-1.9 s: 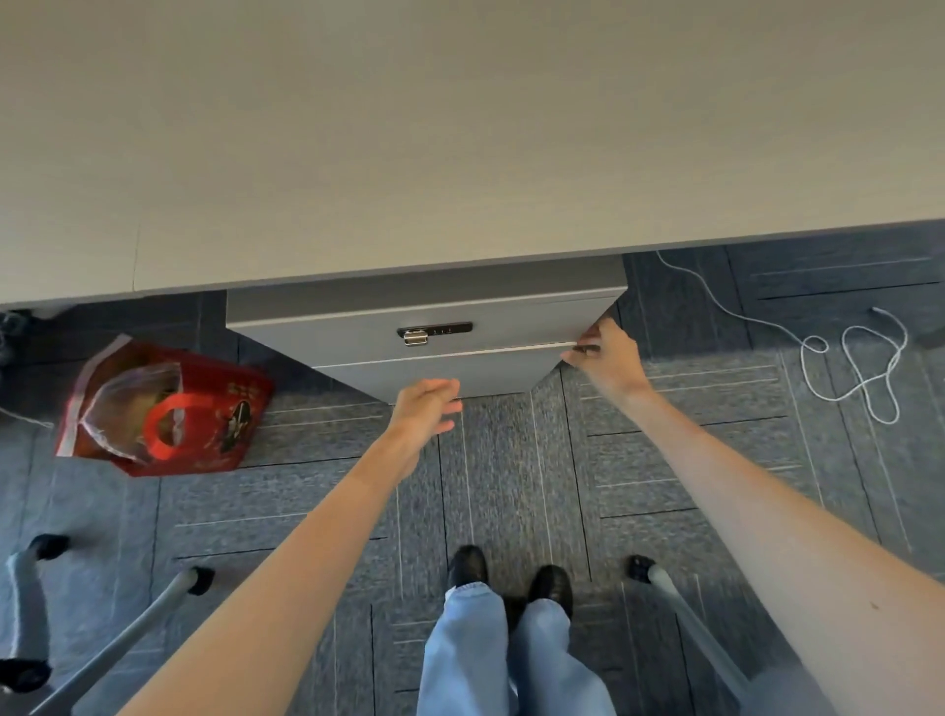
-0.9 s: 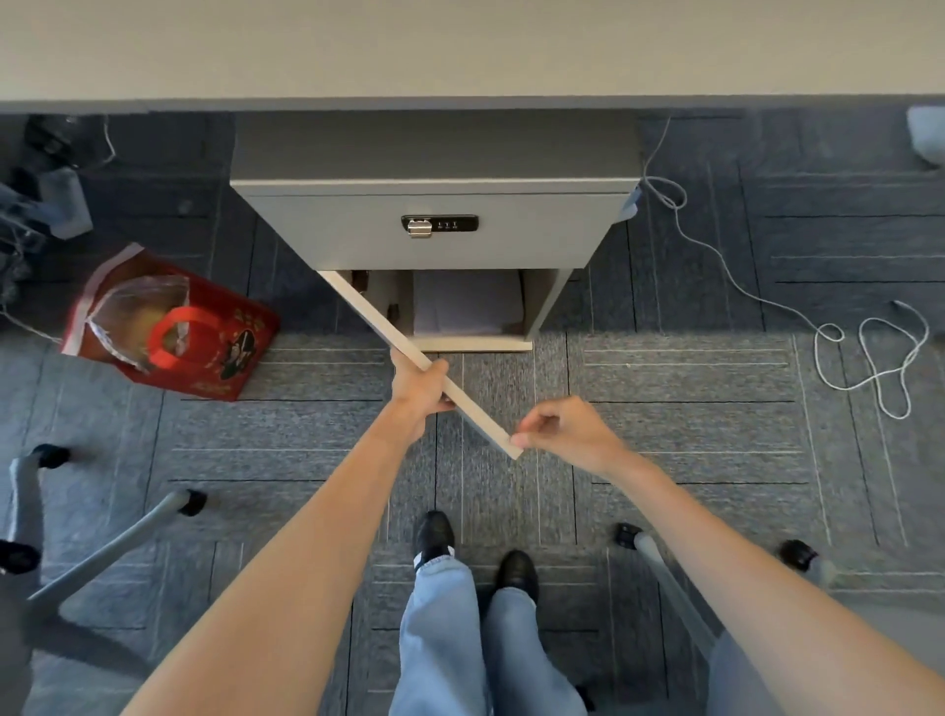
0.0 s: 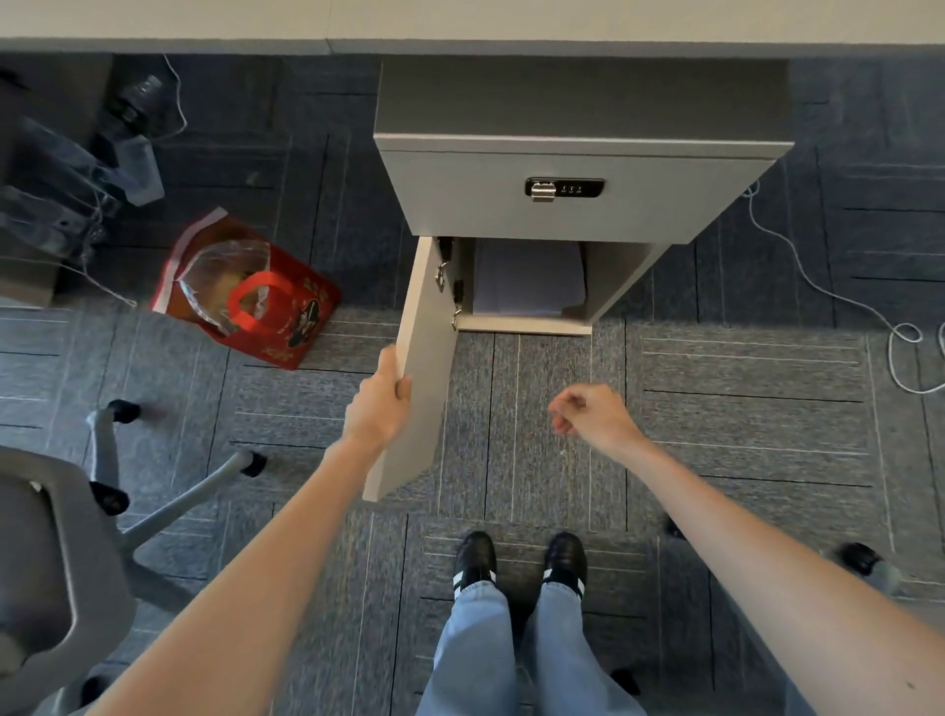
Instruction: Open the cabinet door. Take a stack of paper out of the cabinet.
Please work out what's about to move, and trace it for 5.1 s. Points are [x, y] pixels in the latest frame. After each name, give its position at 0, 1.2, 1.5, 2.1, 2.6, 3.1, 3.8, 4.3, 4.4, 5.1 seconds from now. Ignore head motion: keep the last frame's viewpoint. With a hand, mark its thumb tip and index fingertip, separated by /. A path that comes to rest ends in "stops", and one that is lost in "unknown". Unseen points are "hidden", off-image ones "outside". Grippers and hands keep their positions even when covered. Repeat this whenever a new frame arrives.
gray cabinet door: [424, 369] [400, 334] stops
stack of white paper: [527, 278] [527, 278] [527, 278] [526, 279] [527, 279] [527, 278] [528, 309] [573, 357] [585, 370] outside
left hand: [401, 377]/[395, 355] [508, 307]/[510, 297] [503, 295]/[491, 274] [507, 285]/[475, 274] [507, 281]/[476, 270] [498, 290]/[492, 287] [489, 356]/[477, 348] [503, 420]/[482, 406] [503, 439]/[481, 424] [668, 501]/[623, 427]
right hand: [559, 406]/[549, 414] [559, 315]/[552, 314] [557, 291]/[574, 274] [548, 291]/[570, 279] [549, 291]/[569, 281] [559, 292]/[569, 283] [560, 332]/[567, 323] [618, 402]/[621, 385] [631, 423]/[635, 402] outside

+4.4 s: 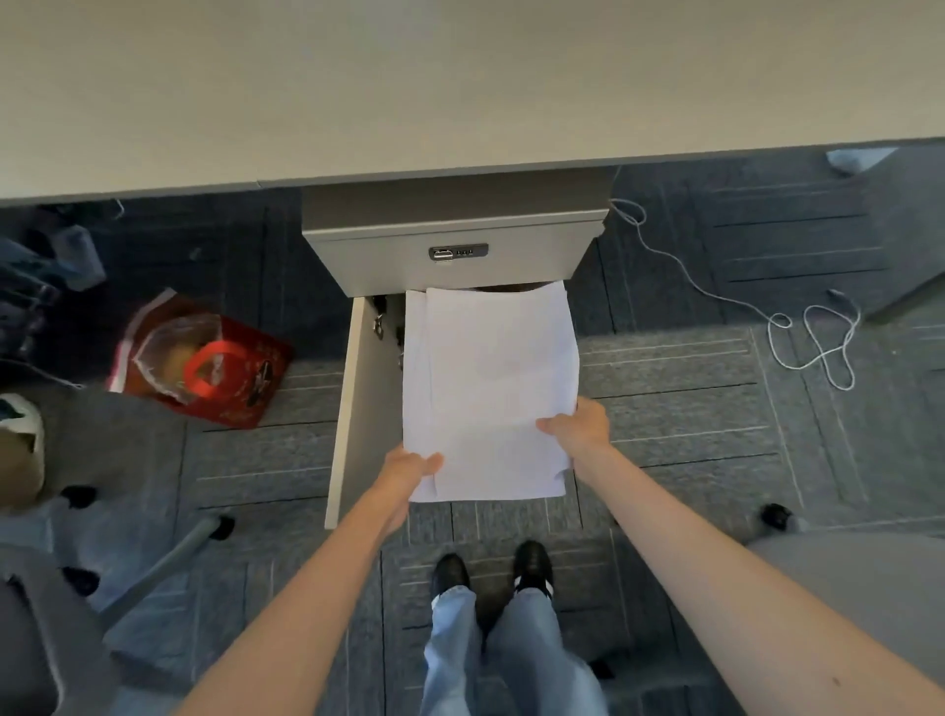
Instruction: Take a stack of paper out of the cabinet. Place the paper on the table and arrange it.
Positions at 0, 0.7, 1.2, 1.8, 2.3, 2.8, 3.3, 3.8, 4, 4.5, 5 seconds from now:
stack of white paper: [489, 391] [662, 369] outside outside outside outside outside outside outside outside outside
left hand: [442, 458]/[425, 450] [524, 472]/[504, 429] [658, 119]/[624, 109] outside outside outside outside outside outside outside outside
right hand: [541, 428]/[544, 411] [712, 498]/[730, 457] [888, 143]/[906, 122] outside outside outside outside outside outside outside outside

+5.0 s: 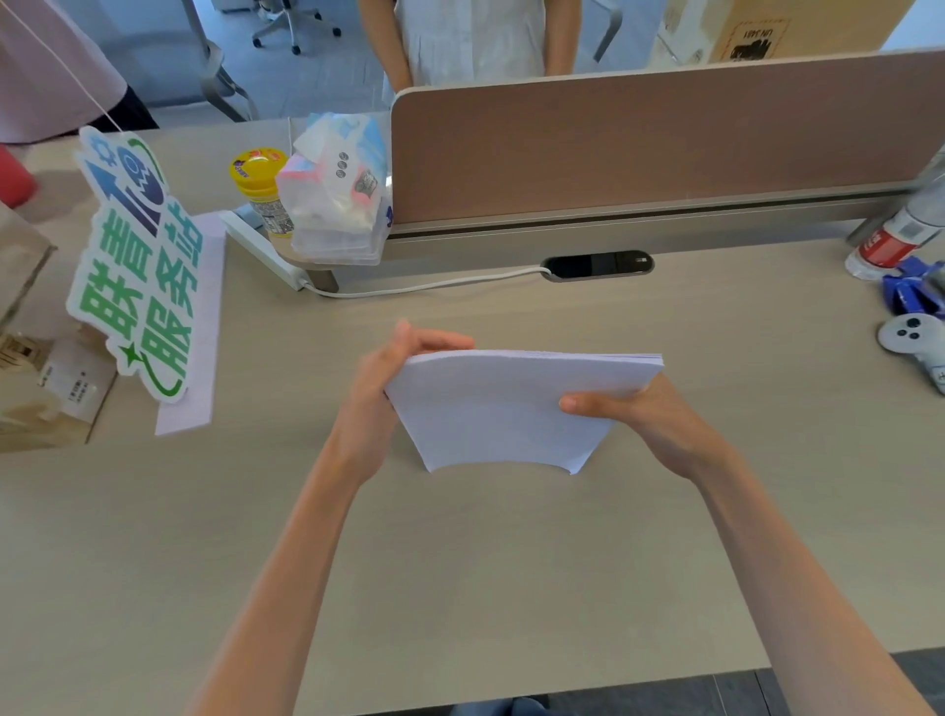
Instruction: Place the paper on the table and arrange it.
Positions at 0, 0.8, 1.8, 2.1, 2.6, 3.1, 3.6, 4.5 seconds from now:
stack of white paper: [511, 409] [509, 402] [420, 408] [417, 406] [414, 407] stops
left hand: [413, 315]/[471, 350] [446, 401]/[454, 383] [383, 370]/[382, 362] [380, 370]/[377, 369] [370, 375]/[341, 359] [409, 445]/[406, 409] [408, 445]/[396, 408] [374, 365]/[371, 335]
right hand: [564, 406]/[563, 379] [566, 436]/[553, 425] [462, 420]/[479, 425] [460, 417]/[476, 418] [463, 407]/[482, 388] [438, 443]/[439, 406] [438, 441]/[439, 405] [429, 357]/[438, 324]

